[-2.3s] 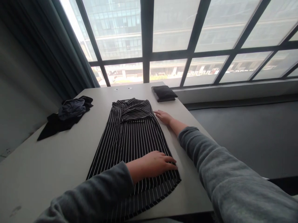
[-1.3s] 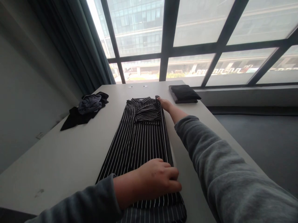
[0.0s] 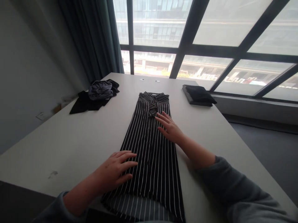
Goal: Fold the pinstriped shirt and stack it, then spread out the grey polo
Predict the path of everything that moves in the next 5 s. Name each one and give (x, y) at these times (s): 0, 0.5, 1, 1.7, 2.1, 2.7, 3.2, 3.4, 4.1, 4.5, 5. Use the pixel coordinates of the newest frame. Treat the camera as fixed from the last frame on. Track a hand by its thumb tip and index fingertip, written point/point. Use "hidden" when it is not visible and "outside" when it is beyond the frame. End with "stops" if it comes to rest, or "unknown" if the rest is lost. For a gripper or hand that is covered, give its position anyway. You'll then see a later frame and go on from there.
black pinstriped shirt: (150, 146) (150, 146) (148, 146) (148, 149) (150, 150) (152, 157) (152, 141) (151, 139) (152, 138) (152, 138) (153, 141)
left hand: (130, 173)/(137, 166) (107, 178)/(118, 178) (112, 176)/(122, 176) (104, 190)/(122, 187) (106, 189)/(123, 189) (104, 201)/(117, 202) (124, 148)/(128, 146) (127, 143)/(128, 142) (136, 147)/(139, 141) (143, 157)/(148, 146) (125, 178)/(130, 175)
right hand: (158, 127)/(154, 118) (182, 194)/(170, 188) (182, 202)/(167, 191) (178, 220)/(168, 214) (181, 212)/(171, 207) outside (181, 155)/(178, 155) (177, 148)/(175, 148) (168, 155)/(164, 146) (163, 161)/(159, 146) (177, 190)/(170, 186)

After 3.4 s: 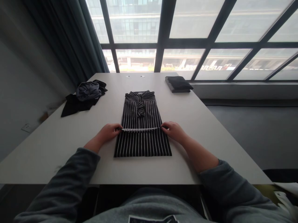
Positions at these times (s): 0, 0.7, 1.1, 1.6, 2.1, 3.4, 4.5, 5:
black pinstriped shirt: (142, 125) (141, 124) (142, 124) (141, 124) (143, 134) (143, 140) (142, 139) (143, 134)
left hand: (121, 130)/(122, 130) (129, 132)/(131, 128) (136, 140)/(139, 130) (123, 157)/(127, 154) (121, 167)/(124, 167) (130, 101)/(131, 98) (134, 97)/(132, 94) (130, 96)/(129, 93)
right hand: (162, 128)/(161, 128) (156, 133)/(152, 128) (152, 139)/(148, 129) (164, 155)/(159, 154) (168, 167)/(164, 169) (152, 99)/(151, 99) (149, 96)/(149, 93) (153, 94)/(152, 92)

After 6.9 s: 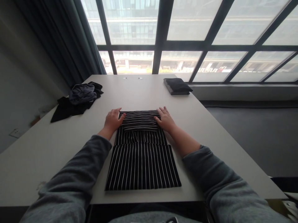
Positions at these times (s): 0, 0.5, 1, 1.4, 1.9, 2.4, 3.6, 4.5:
black pinstriped shirt: (142, 149) (142, 149) (142, 148) (142, 147) (142, 149) (143, 165) (143, 154) (144, 158)
left hand: (124, 114)/(122, 109) (125, 118)/(123, 114) (126, 116)/(126, 113) (124, 115)/(119, 111) (119, 125)/(116, 120) (108, 173)/(113, 179) (136, 171)/(137, 166) (139, 173)/(135, 174)
right hand: (154, 117)/(156, 110) (152, 119)/(154, 113) (154, 117)/(159, 104) (156, 117)/(155, 112) (159, 124)/(162, 122) (174, 166)/(170, 172) (158, 165)/(150, 160) (158, 173)/(152, 169)

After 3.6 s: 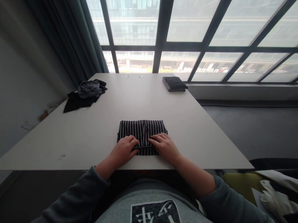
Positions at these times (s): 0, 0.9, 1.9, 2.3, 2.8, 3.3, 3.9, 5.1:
left hand: (136, 149)/(138, 145) (139, 147)/(136, 149) (133, 140)/(128, 130) (127, 142)/(126, 132) (127, 141)/(124, 131) (126, 141)/(124, 132) (127, 141)/(125, 132) (125, 138)/(120, 130)
right hand: (154, 144)/(148, 141) (154, 147)/(150, 145) (150, 139)/(156, 128) (156, 139)/(159, 128) (157, 139)/(160, 129) (161, 139)/(157, 129) (161, 141)/(158, 134) (157, 125)/(152, 120)

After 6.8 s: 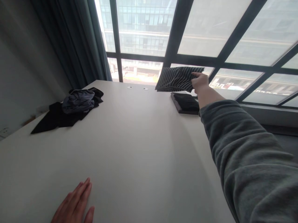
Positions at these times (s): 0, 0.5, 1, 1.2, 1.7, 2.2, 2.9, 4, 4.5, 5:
black pinstriped shirt: (179, 79) (186, 99) (188, 100) stops
grey polo shirt: (78, 101) (78, 101) (78, 101) (78, 101) (78, 101) (78, 101) (78, 101) (78, 101) (81, 101) (145, 137)
right hand: (191, 79)/(189, 74) (190, 105)/(196, 102) (183, 117)/(189, 111) (177, 130)/(178, 124) unknown

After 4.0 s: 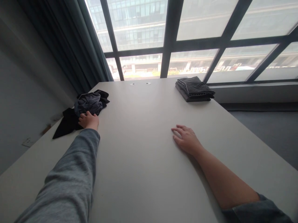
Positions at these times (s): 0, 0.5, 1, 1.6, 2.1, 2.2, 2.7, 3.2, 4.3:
grey polo shirt: (88, 104) (91, 103) (158, 128) (160, 147) (144, 143) (144, 143) (141, 142) (134, 142) (139, 147)
left hand: (95, 114)/(88, 114) (104, 107)/(103, 103) (171, 153)/(168, 143) (135, 143)/(132, 145) (133, 141)/(129, 131) (138, 146)/(132, 132) (131, 141)/(131, 134) (155, 164)/(160, 158) (145, 151)/(146, 154)
right hand: (175, 135)/(172, 130) (175, 136)/(172, 130) (170, 143)/(165, 134) (196, 141)/(192, 133) (185, 143)/(187, 138) (182, 145)/(183, 138) (185, 143)/(184, 141) (183, 159)/(172, 152) (177, 154)/(178, 154)

